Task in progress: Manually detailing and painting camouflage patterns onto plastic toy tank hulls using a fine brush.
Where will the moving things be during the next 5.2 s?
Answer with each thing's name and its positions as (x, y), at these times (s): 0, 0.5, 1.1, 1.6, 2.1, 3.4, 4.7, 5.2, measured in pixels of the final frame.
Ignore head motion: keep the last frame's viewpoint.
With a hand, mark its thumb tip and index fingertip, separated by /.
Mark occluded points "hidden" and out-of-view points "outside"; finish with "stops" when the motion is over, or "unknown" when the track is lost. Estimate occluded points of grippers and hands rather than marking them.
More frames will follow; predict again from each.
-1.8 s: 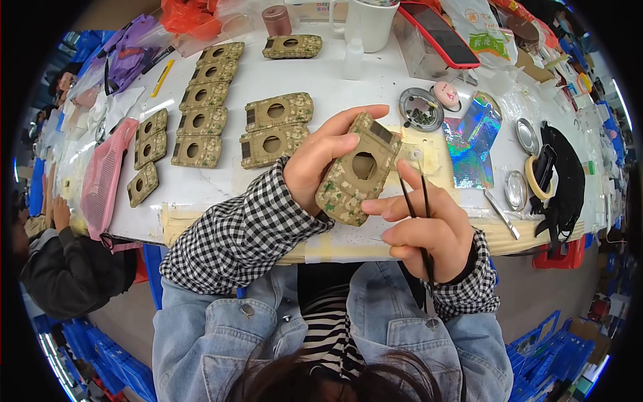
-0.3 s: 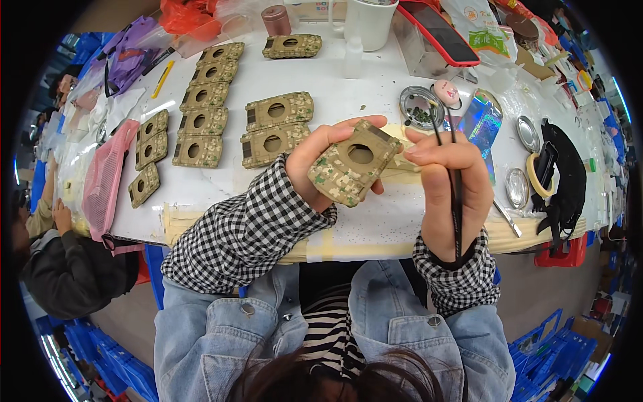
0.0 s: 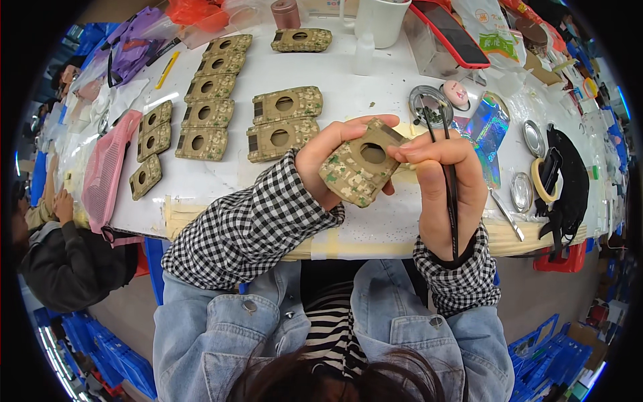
camouflage toy tank hull: (364, 162) (364, 163) (353, 144) (347, 127) (349, 124) (356, 126) stops
black tweezers: (449, 183) (446, 181) (473, 172) (468, 214) (417, 209) (405, 208) stops
left hand: (356, 123)/(398, 123) (358, 121)/(397, 123) (340, 107)/(376, 105) (326, 95)/(361, 93) (325, 92)/(362, 89) (333, 93)/(366, 92) stops
right hand: (416, 163)/(415, 153) (414, 164)/(412, 154) (456, 143)/(462, 140) (462, 219)/(469, 157) (389, 217)/(390, 206) (375, 217)/(379, 214) stops

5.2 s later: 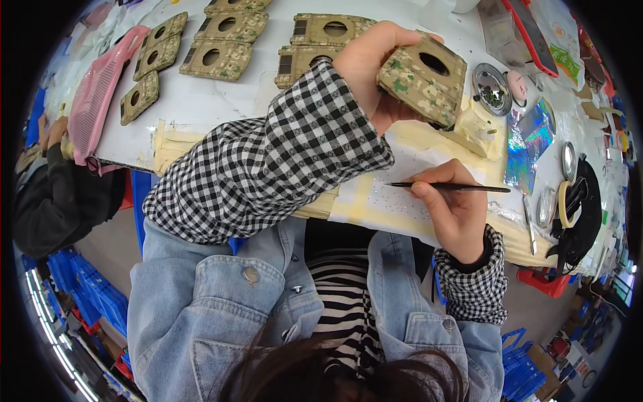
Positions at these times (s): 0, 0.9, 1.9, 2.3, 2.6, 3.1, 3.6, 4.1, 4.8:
camouflage toy tank hull: (423, 79) (423, 80) (424, 80) (423, 80) (422, 79) (425, 104) (427, 112) stops
black tweezers: (448, 186) hidden (450, 185) (449, 185) (461, 188) (566, 180) (556, 145) (555, 142) (551, 139)
left hand: (410, 33)/(441, 46) (411, 33)/(442, 46) (411, 32)/(442, 47) (412, 33)/(443, 48) (408, 31)/(442, 45) (426, 52)/(456, 70) (434, 61)/(463, 83) stops

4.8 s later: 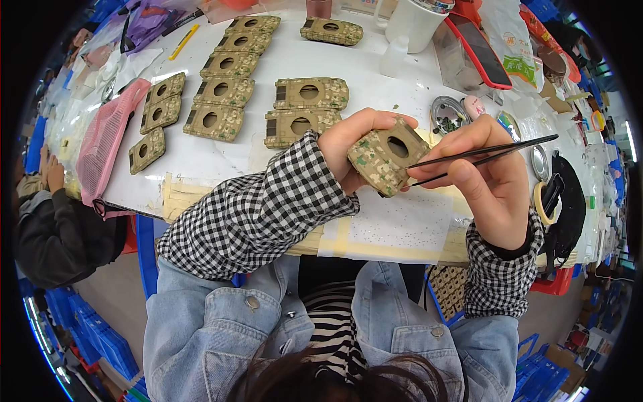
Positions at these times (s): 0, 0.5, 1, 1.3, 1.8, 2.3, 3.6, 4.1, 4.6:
camouflage toy tank hull: (388, 157) (408, 177) (403, 186) (403, 186) (402, 185) (400, 182) (401, 176) stops
black tweezers: (482, 154) (510, 141) (489, 142) (488, 144) (488, 148) stops
left hand: (387, 113)/(417, 124) (410, 139)/(421, 155) (413, 161)/(419, 163) (413, 159)/(417, 165) (416, 159)/(418, 164) (413, 158)/(414, 165) (410, 156)/(412, 158) stops
right hand: (453, 162)/(448, 150) (500, 131)/(490, 130) (474, 136)/(465, 136) (471, 138)/(464, 138) (467, 144)/(462, 141) stops

